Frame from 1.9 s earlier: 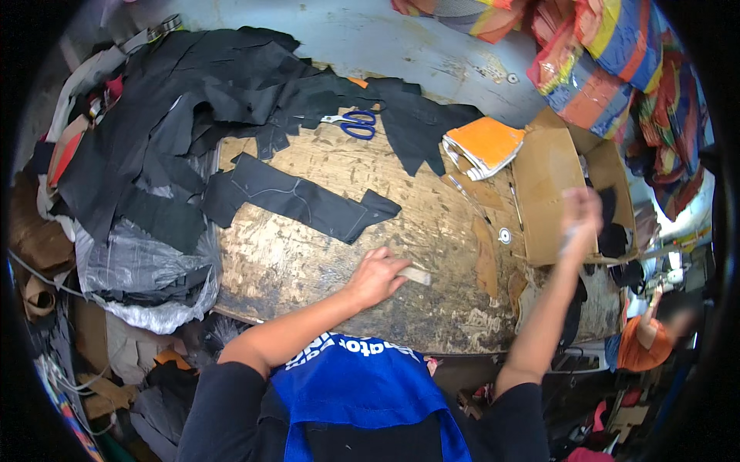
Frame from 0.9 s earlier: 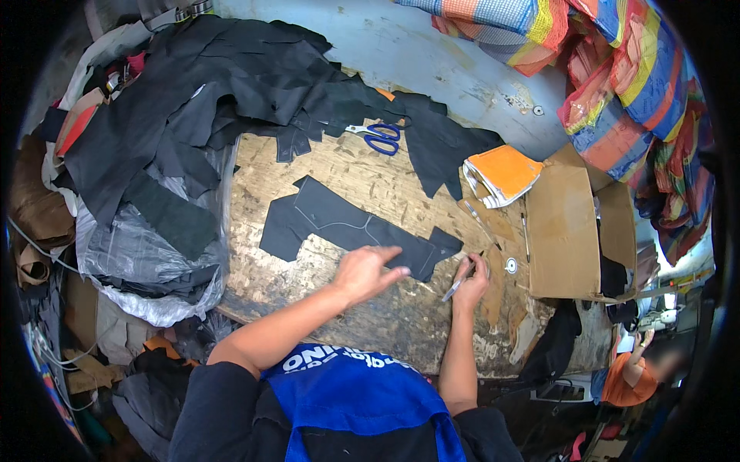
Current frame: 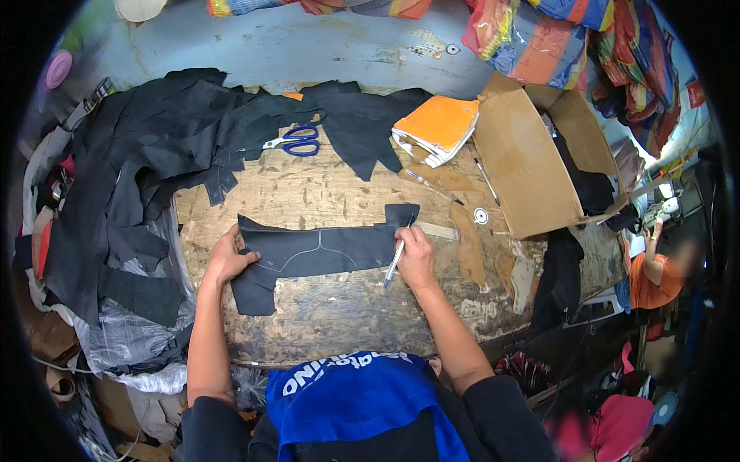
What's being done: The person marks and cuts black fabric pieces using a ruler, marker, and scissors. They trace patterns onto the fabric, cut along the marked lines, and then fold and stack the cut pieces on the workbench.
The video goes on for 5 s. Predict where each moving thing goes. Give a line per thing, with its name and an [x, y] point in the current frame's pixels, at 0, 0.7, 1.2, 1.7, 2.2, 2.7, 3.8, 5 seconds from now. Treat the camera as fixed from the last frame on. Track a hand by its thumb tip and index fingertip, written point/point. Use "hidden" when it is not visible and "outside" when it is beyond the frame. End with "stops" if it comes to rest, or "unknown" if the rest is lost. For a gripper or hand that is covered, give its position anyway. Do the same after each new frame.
clear marking pen: [398, 254] [468, 249] [329, 323] [294, 319] [294, 323] [333, 260] [265, 268] [313, 304]
small brown pattern template: hidden [478, 238] [294, 307] [264, 307] [262, 312] stops
left hand: [259, 250]/[249, 231] [270, 237]/[251, 206] [263, 291]/[250, 271] [265, 304]/[254, 286] [254, 317]/[254, 300] [278, 326]/[261, 305] [281, 324]/[264, 311] [278, 322]/[266, 311]
right hand: [403, 237]/[401, 234] [472, 238]/[481, 233] [303, 301]/[295, 296] [285, 325]/[280, 307] [288, 326]/[279, 310] [296, 269]/[289, 269] [251, 295]/[260, 294] [287, 325]/[291, 322]

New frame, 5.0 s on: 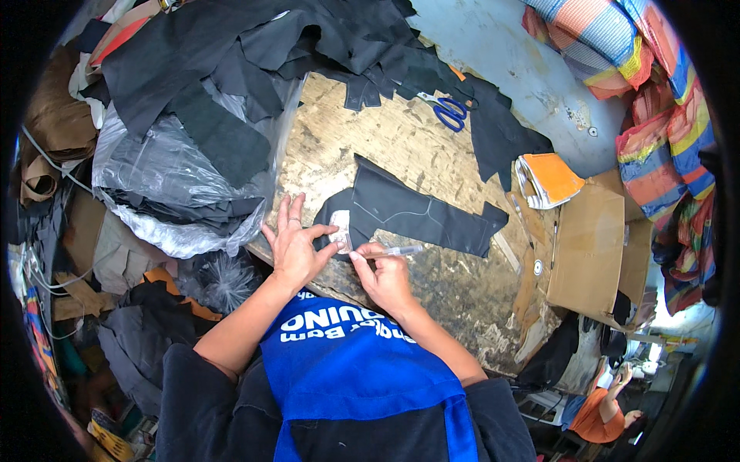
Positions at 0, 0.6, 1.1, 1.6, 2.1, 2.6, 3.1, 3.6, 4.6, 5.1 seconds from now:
clear marking pen: [390, 252] [396, 243] [380, 237] [401, 280] [486, 338] [471, 270] [484, 273] [661, 291] [572, 278] [542, 243]
long black fabric piece with traced outlines: [410, 216] [410, 216] [410, 216] [410, 216] [410, 214] [410, 216] [412, 223] [636, 253] hidden hidden
small brown pattern template: [340, 231] [335, 233] [312, 227] [367, 270] [484, 320] [492, 316] stops
small black fabric piece marked 82: hidden hidden hidden hidden hidden hidden hidden [418, 81] [490, 93] [496, 178]
left hand: [337, 249]/[332, 232] [327, 245]/[317, 218] [309, 242]/[298, 210] [349, 271]/[353, 252] [340, 209]/[318, 178] [351, 198]/[344, 190] [339, 200]/[337, 183] [362, 182]/[355, 177] [467, 85]/[476, 88] [462, 175]/[472, 164]
right hand: [352, 257]/[356, 257] [360, 237]/[362, 244] [346, 234]/[348, 233] [370, 263]/[376, 241] [488, 314]/[499, 306] [458, 247]/[484, 238] [460, 230]/[465, 216] [651, 269]/[648, 282] [563, 225]/[555, 217] [516, 200]/[527, 190]

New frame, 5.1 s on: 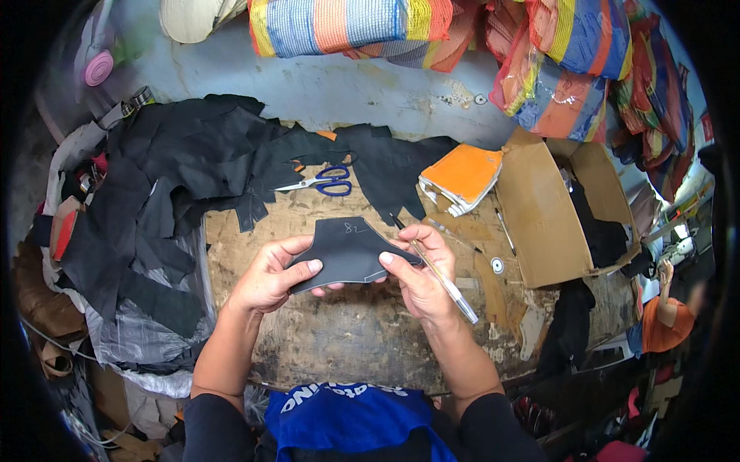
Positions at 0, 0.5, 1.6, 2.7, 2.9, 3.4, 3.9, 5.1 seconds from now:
clear marking pen: [439, 275] [402, 327] [417, 325] [457, 327] [446, 335] [481, 300] [483, 292] [378, 285]
flat beige ruler strip: [465, 283] [465, 283] [465, 283] [465, 283] [465, 283] [452, 280] [447, 272] [375, 297]
small black fabric piece marked 82: [347, 251] [265, 263] [215, 239] stops
rectangular black fabric strip: hidden hidden [331, 286] [327, 302] [335, 313] stops
left hand: [319, 263]/[334, 242] [244, 263]/[243, 250] [298, 299]/[320, 273] [224, 320]/[211, 289] [247, 315]/[235, 288] unknown
right hand: [385, 254]/[398, 233] [383, 305]/[388, 300] [403, 297]/[408, 287] [415, 307]/[440, 296] [426, 314]/[435, 310] [474, 287]/[475, 277] [464, 286]/[469, 276] [349, 300]/[353, 298]

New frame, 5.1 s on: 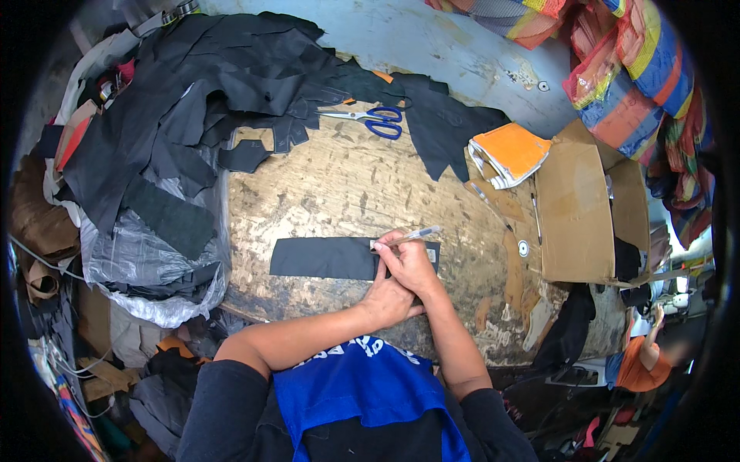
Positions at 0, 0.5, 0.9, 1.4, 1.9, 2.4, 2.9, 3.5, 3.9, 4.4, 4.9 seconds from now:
clear marking pen: [410, 237] [412, 240] [430, 283] [475, 270] [482, 264] [478, 263] [477, 268] [476, 266] [343, 234] [361, 250] [364, 252]
flat beige ruler strip: [402, 249] [402, 252] [402, 256] [470, 232] [475, 232] stops
rectangular black fabric strip: [353, 259] [353, 259] [347, 260] [377, 177] stops
irregular black fabric scrap with traced outlines: [293, 125] [293, 125] [293, 125] [293, 125] [293, 125] [293, 125] [306, 117] [292, 146] [295, 221] [301, 239] [146, 219]
left hand: [420, 314]/[420, 277] [424, 309]/[424, 276] [387, 292]/[384, 261] [413, 201]/[407, 171] [388, 232]/[371, 193] [321, 229]/[311, 209] [296, 101]/[294, 110] [283, 144]/[284, 146] [289, 240]/[293, 235] [297, 238]/[301, 225] [138, 208]/[133, 192]
right hand: [377, 247]/[381, 245] [379, 246]/[381, 243] [416, 267]/[421, 253] [481, 252]/[487, 244] [485, 254]/[492, 245] [486, 252]/[491, 243] [483, 251]/[490, 245] [485, 248]/[493, 240] [318, 218]/[333, 209] [332, 235]/[340, 215] [338, 235]/[344, 223]

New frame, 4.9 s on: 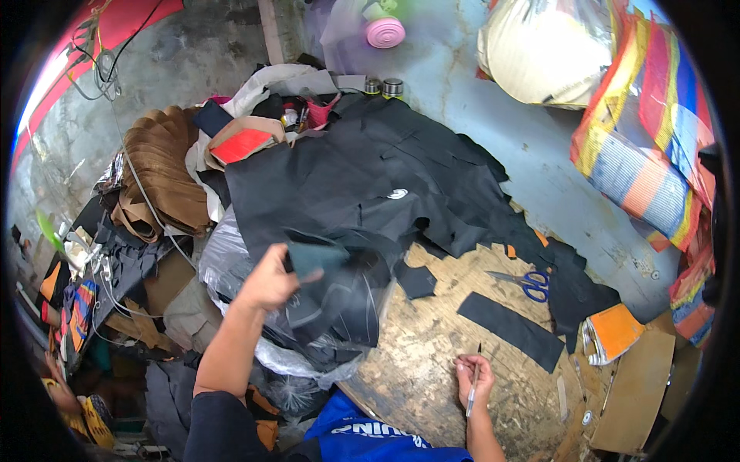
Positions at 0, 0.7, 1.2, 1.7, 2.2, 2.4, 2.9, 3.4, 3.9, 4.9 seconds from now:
clear marking pen: [473, 387] [473, 390] [471, 385] [467, 377] [458, 374] [458, 374] [479, 372] [487, 392] [579, 406] [626, 394]
irregular black fabric scrap with traced outlines: [324, 289] [249, 140] [244, 140] [244, 140] [244, 140] [244, 140] [244, 140] [244, 140] hidden hidden
large black fabric piece with round white sticker: [399, 211] [399, 211] [399, 211] [399, 211] [399, 211] [408, 212] [451, 308] [457, 328] [493, 345] [569, 354]
left hand: [320, 275]/[317, 255] [239, 123]/[218, 123] [265, 246]/[227, 219] [321, 348]/[306, 341] [410, 246]/[415, 207] [410, 216]/[416, 200] [418, 395]/[436, 382] [426, 325]/[414, 296] [390, 235]/[382, 226] [559, 349]/[581, 321]
right hand: [459, 366]/[468, 358] [461, 370]/[469, 365] [460, 362]/[466, 357] [456, 356]/[462, 351] [447, 354]/[455, 349] [446, 355]/[453, 349] [460, 360]/[477, 337] [470, 369]/[475, 358] [570, 368]/[576, 362] [629, 352]/[632, 315]

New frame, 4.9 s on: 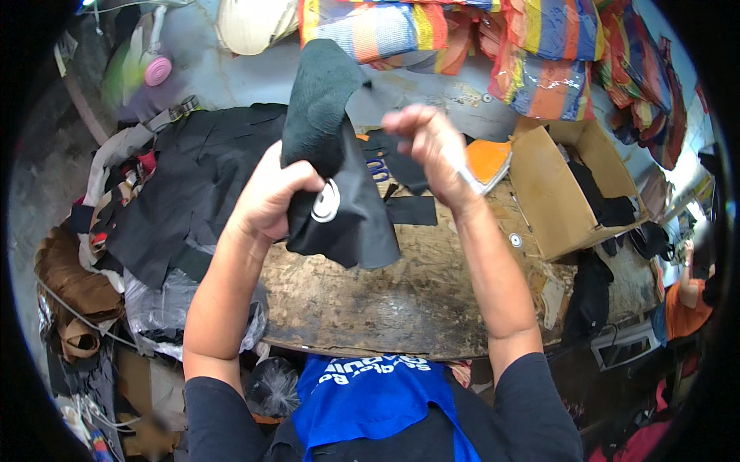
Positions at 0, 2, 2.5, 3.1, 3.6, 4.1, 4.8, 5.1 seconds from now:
clear marking pen: [462, 173] [463, 287] [488, 249] [513, 216] [526, 244] [413, 260] [427, 276] [448, 272]
large black fabric piece with round white sticker: [333, 173] [358, 301] [371, 279] [350, 269] stops
large tan wing-shaped pattern template: hidden [490, 213] [490, 213] [493, 212] [450, 246] [393, 294] [384, 275] [385, 274]
left hand: [319, 175]/[333, 148] [282, 264]/[268, 250] [381, 310]/[372, 274] [310, 284]/[306, 267] [396, 331]/[388, 303] [382, 292]/[374, 291] [414, 318]/[402, 306] [412, 311]/[397, 278]
right hand: [406, 137]/[400, 116] [457, 270]/[464, 264] [489, 229]/[490, 223] [514, 211]/[519, 202] [489, 230]/[496, 216] [418, 272]/[430, 255] [414, 266]/[420, 253] [430, 255]/[436, 248]

